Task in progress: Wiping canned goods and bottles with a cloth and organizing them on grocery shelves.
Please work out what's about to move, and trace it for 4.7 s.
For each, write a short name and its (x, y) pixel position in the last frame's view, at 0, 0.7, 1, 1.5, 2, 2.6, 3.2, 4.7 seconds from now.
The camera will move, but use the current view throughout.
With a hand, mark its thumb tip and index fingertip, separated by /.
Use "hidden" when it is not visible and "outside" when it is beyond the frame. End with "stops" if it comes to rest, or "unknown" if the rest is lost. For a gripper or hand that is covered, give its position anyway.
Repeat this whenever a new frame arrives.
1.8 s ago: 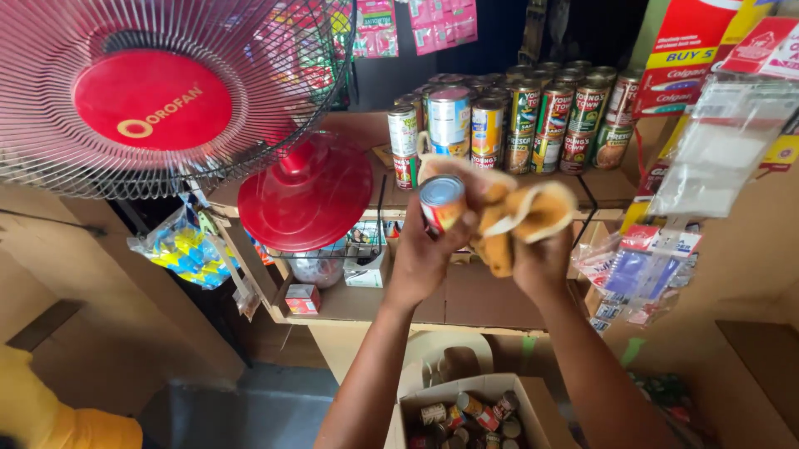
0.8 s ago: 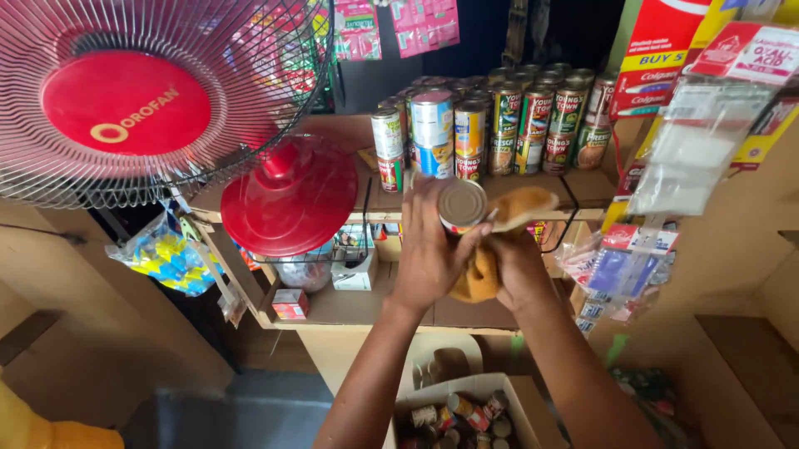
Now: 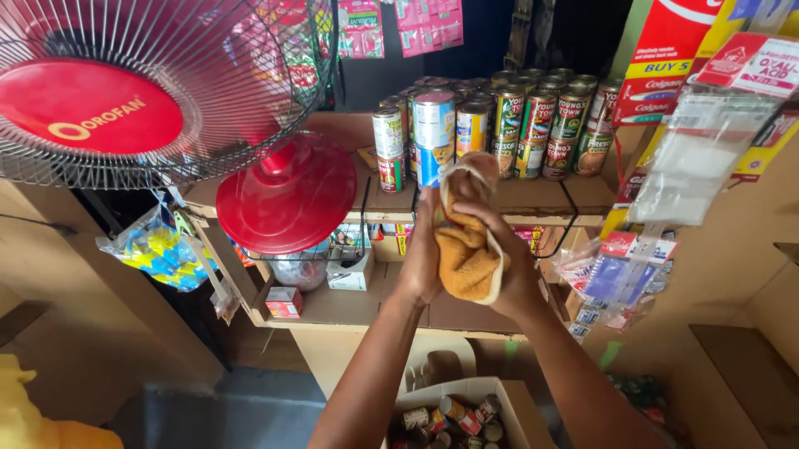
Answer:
orange cloth: (468, 237) (492, 208) (515, 196) (466, 238) (490, 221) (557, 222) (520, 241) (533, 233)
red-orange Lucky 7 can: (460, 224) (470, 253) (454, 223) (443, 227) (457, 243) (450, 232) (506, 197) (502, 163)
left hand: (420, 197)/(454, 179) (450, 216)/(466, 208) (417, 190)/(460, 184) (417, 183)/(458, 174) (455, 206)/(462, 188) (423, 198)/(462, 195) (508, 189)/(498, 171) (503, 197)/(500, 175)
right hand: (444, 270)/(458, 209) (457, 217)/(476, 166) (494, 187)/(517, 156) (456, 250)/(476, 220) (499, 206)/(491, 181) (565, 215)/(558, 174) (502, 227)/(519, 207) (505, 182)/(522, 174)

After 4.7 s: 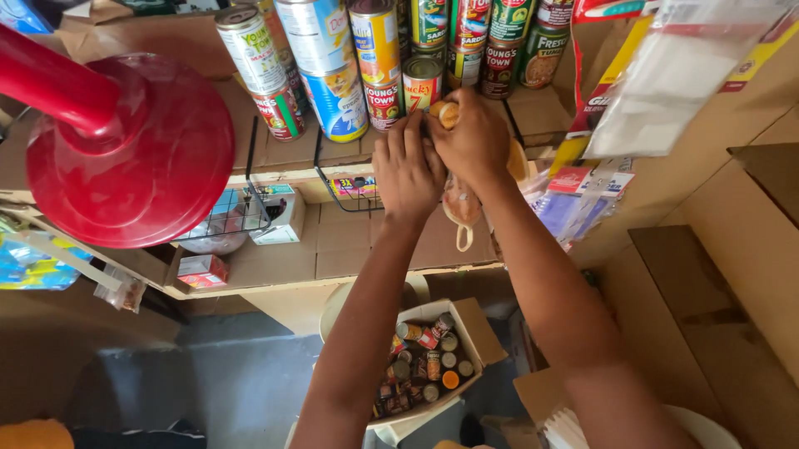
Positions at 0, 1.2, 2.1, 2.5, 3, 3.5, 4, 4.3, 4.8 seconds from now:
orange cloth: (467, 181) (428, 333) (444, 330) (442, 335) (438, 331) (410, 319) (404, 298) (421, 327) (387, 437)
green Fresca tuna can: (433, 364) (433, 364) (433, 364) (430, 358) (426, 350) (426, 365) (383, 296) (378, 286) (344, 227)
left hand: (425, 140)/(417, 110) (408, 333)/(410, 332) (434, 352)/(416, 339) (432, 344)/(423, 332) (425, 353)/(409, 340) (399, 349)/(410, 330) (413, 333)/(356, 280) (417, 315)/(351, 258) (288, 243)/(405, 217)
right hand: (428, 114)/(449, 101) (432, 330)/(436, 313) (445, 336)/(444, 319) (446, 339)/(444, 321) (437, 340)/(440, 323) (409, 327)/(405, 311) (413, 303)/(386, 275) (427, 327)/(387, 316) outside

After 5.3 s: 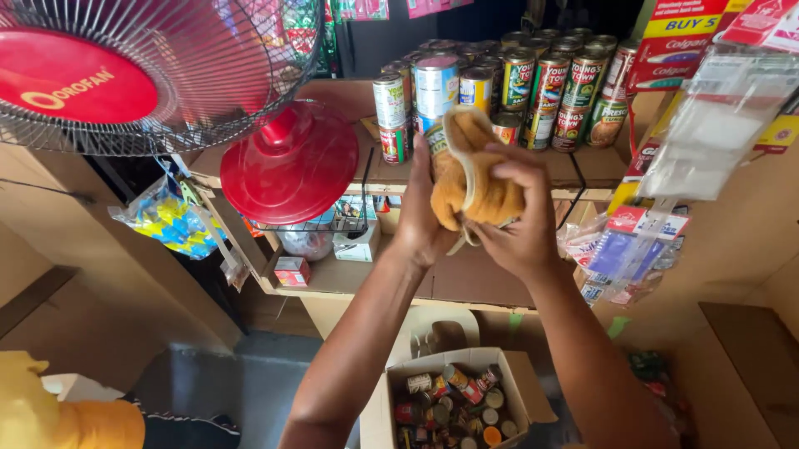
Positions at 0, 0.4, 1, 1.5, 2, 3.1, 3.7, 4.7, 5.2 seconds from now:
orange cloth: (472, 181) (517, 165) (525, 175) (508, 176) (506, 191) (526, 166) (486, 212) (551, 147) (542, 142)
green Fresca tuna can: (439, 147) (440, 158) (456, 169) (459, 184) (461, 141) (472, 162) (444, 162) (544, 75) (533, 74)
left hand: (412, 139)/(475, 133) (409, 146)/(457, 144) (476, 183)/(454, 127) (483, 202)/(477, 143) (463, 167)/(423, 115) (460, 204)/(472, 136) (450, 165)/(456, 152) (560, 81)/(550, 26) (540, 95)/(540, 64)
right hand: (464, 203)/(502, 170) (511, 186)/(542, 151) (529, 172)/(537, 145) (520, 149)/(514, 127) (502, 182)/(511, 148) (532, 145)/(543, 114) (487, 218)/(492, 182) (529, 124)/(545, 113) (520, 118)/(535, 108)

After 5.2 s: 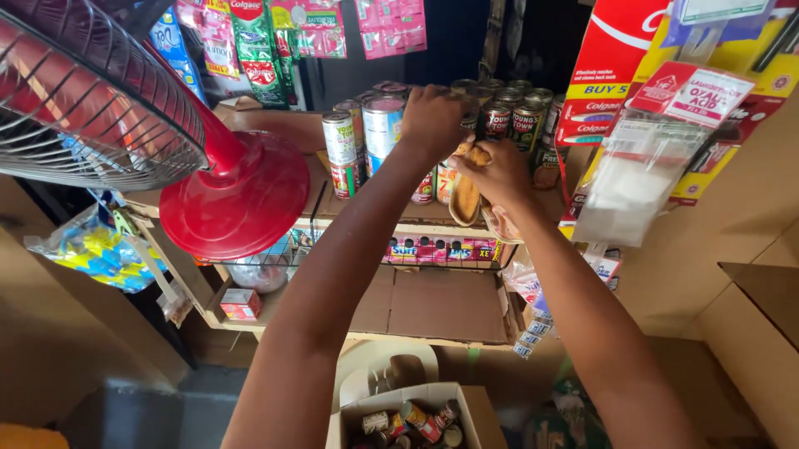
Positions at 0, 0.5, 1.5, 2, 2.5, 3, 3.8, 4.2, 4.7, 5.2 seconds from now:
orange cloth: (471, 185) (469, 192) (456, 435) (454, 400) (445, 411) (442, 418) (418, 376) (427, 322) (435, 295) (423, 341)
green Fresca tuna can: (463, 120) (460, 134) hidden hidden hidden hidden hidden hidden (466, 194) (466, 194)
red and green Young's Town sardine can: hidden hidden hidden (425, 421) (433, 426) (429, 431) (396, 397) (399, 349) (396, 320) (391, 283)
left hand: (469, 139)/(469, 111) (467, 142)/(454, 116) (394, 413)/(391, 405) outside/(411, 442) (438, 428)/(431, 441) (433, 442)/(431, 444) (387, 382)/(415, 394) (412, 363)/(402, 332) (412, 342)/(388, 297) (390, 295)/(415, 282)
right hand: (449, 161)/(464, 152) (448, 171)/(465, 159) (461, 401)/(461, 403) (452, 399)/(466, 388) (442, 410)/(451, 396) (440, 410)/(443, 402) (423, 373)/(413, 369) (424, 323)/(425, 308) (423, 286)/(433, 264) (423, 338)/(425, 313)

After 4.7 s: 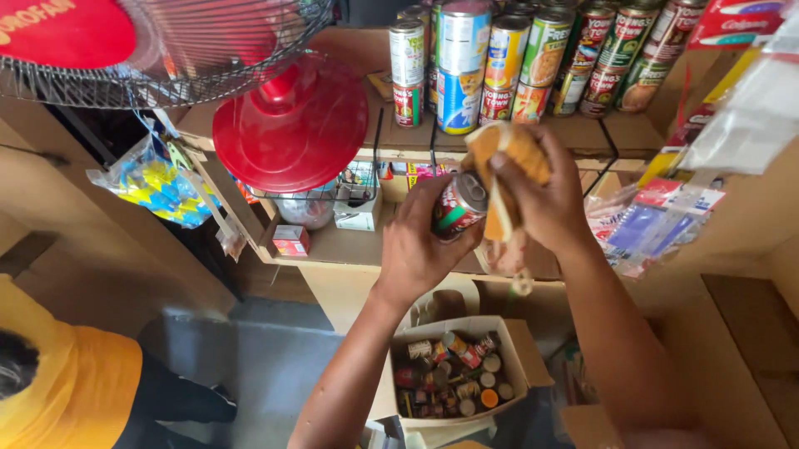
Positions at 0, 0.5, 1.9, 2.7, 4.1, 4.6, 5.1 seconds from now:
orange cloth: (506, 175) (496, 222) (503, 202) (517, 143) (531, 245) (599, 234) (584, 200)
red and green Young's Town sardine can: (458, 206) (448, 170) (459, 161) hidden (503, 158) (577, 137) (562, 112)
left hand: (479, 226)/(451, 177) (453, 176)/(475, 168) (438, 121)/(482, 122) (483, 163)/(477, 106) (534, 175)/(515, 141) (594, 158)/(578, 121) (565, 146)/(558, 128)
right hand: (493, 164)/(503, 139) (493, 221)/(502, 186) (494, 223)/(509, 185) (502, 182)/(499, 117) (546, 183)/(537, 161) (562, 175)/(590, 140) (555, 141)/(581, 114)

